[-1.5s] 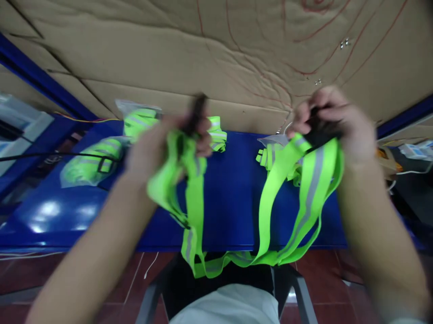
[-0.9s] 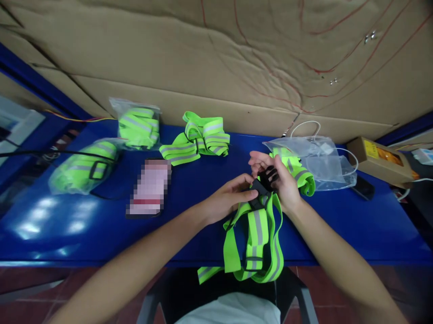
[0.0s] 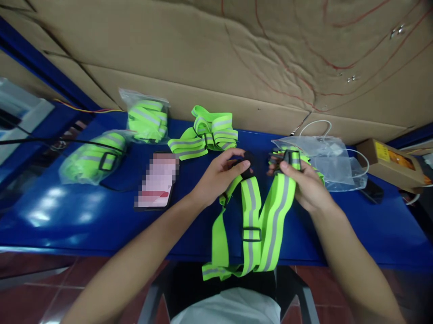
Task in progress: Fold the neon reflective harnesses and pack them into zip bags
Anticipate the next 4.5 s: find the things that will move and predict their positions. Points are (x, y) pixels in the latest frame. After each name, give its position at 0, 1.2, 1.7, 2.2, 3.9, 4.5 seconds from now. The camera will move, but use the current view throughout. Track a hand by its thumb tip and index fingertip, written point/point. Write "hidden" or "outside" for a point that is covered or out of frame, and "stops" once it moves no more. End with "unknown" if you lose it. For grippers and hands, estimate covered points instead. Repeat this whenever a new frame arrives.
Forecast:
neon green reflective harness: (256, 221) (241, 218) (256, 209) (258, 209) (264, 201) (264, 203)
left hand: (254, 164)/(249, 157) (252, 164)/(253, 159) (267, 176)/(266, 172) (266, 194)/(271, 182) (277, 209)/(281, 201) (280, 212)/(284, 217)
right hand: (278, 165)/(274, 161) (260, 196)/(251, 171) (282, 157)/(265, 162) (276, 168)/(258, 172) (274, 174)/(275, 176) (272, 173)/(274, 178)

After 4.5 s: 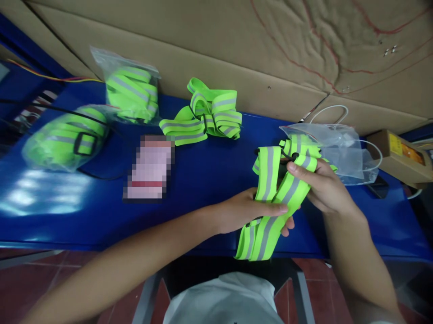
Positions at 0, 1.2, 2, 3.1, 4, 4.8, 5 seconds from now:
neon green reflective harness: (274, 198) (263, 216) (279, 206) (271, 209) (244, 229) (273, 204) (285, 184)
left hand: (295, 210)/(296, 214) (287, 212)/(294, 219) (294, 223)/(301, 234) (290, 225)/(298, 226) unknown
right hand: (286, 165)/(286, 170) (258, 191)/(252, 170) (286, 166)/(278, 168) (278, 172)/(273, 157) (252, 200)/(249, 173) (294, 162)/(290, 166) (320, 144)/(310, 148)

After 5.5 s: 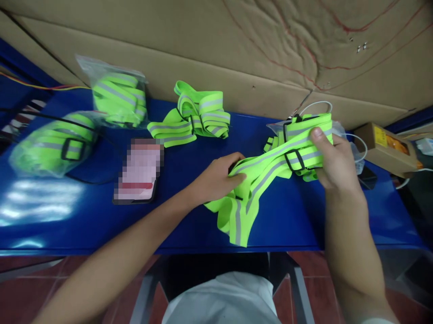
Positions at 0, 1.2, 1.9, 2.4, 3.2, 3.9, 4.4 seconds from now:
neon green reflective harness: (274, 167) (287, 155) (305, 147) (295, 154) (293, 171) (303, 173) (261, 200)
left hand: (249, 175)/(247, 170) (252, 173)/(247, 166) (232, 173)/(236, 152) (237, 201)/(247, 184) (276, 212)/(275, 137) (293, 207)/(296, 194) (257, 225)/(267, 226)
right hand: (309, 130)/(302, 134) (342, 120)/(324, 118) (373, 113)/(344, 111) (341, 124)/(322, 124) (316, 173)/(312, 160) (302, 166)/(318, 144) (276, 166)/(264, 179)

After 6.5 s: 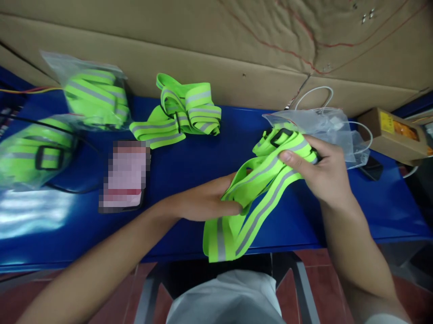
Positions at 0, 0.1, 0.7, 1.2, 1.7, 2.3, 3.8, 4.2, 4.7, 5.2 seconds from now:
neon green reflective harness: (264, 184) (268, 176) (263, 187) (259, 195) (262, 189) (255, 188) (252, 189) (254, 199) (250, 201) (246, 201)
left hand: (252, 208)/(264, 184) (252, 204)/(259, 161) (270, 206)/(268, 186) (274, 231)/(267, 216) (273, 214)/(272, 214) (264, 217)/(264, 205) (264, 216)/(269, 208) (255, 238)/(264, 228) (258, 222)/(271, 220) (252, 229)/(255, 214)
right hand: (279, 154)/(279, 145) (279, 162)/(280, 144) (271, 182)/(265, 164) (266, 189)/(263, 162) (268, 176)/(268, 149) (264, 180)/(256, 154) (253, 178)/(252, 149) (261, 167)/(254, 169) (254, 169)/(255, 167) (236, 205)/(230, 166)

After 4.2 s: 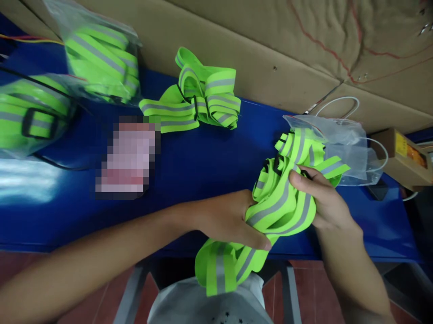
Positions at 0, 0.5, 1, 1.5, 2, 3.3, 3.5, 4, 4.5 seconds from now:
neon green reflective harness: (274, 207) (267, 208) (263, 207) (270, 208) (274, 190) (307, 160) (301, 167) (285, 190) (290, 230)
left hand: (273, 250)/(282, 239) (275, 231)/(288, 231) (269, 239)/(270, 222) (285, 234)/(270, 248) (279, 213)/(277, 204) (276, 198)/(270, 152) (296, 242)/(320, 194) (286, 231)/(284, 181) unknown
right hand: (288, 174)/(274, 173) (276, 174)/(275, 171) (250, 208)/(251, 167) (262, 224)/(254, 180) (270, 185)/(280, 150) (303, 154)/(342, 122) (284, 167)/(321, 129) (272, 210)/(298, 160) (296, 217)/(316, 200)

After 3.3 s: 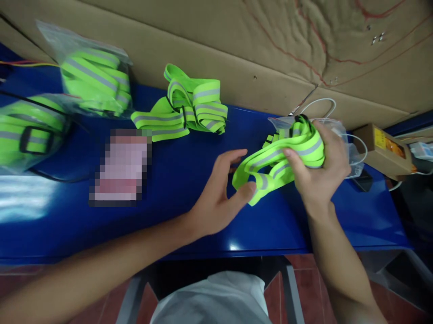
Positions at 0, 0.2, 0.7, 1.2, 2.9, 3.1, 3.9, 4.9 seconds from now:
neon green reflective harness: (288, 157) (277, 163) (266, 185) (265, 217) (260, 211) (257, 213) (251, 191) (259, 176)
left hand: (260, 194)/(252, 153) (279, 232)/(285, 183) (269, 223)/(268, 178) unknown
right hand: (283, 152)/(312, 121) (266, 165)/(292, 129) (255, 204)/(271, 157) (274, 208)/(280, 187) (273, 191)/(257, 206) (263, 194)/(255, 201) (238, 214)/(241, 170) (253, 175)/(256, 162)

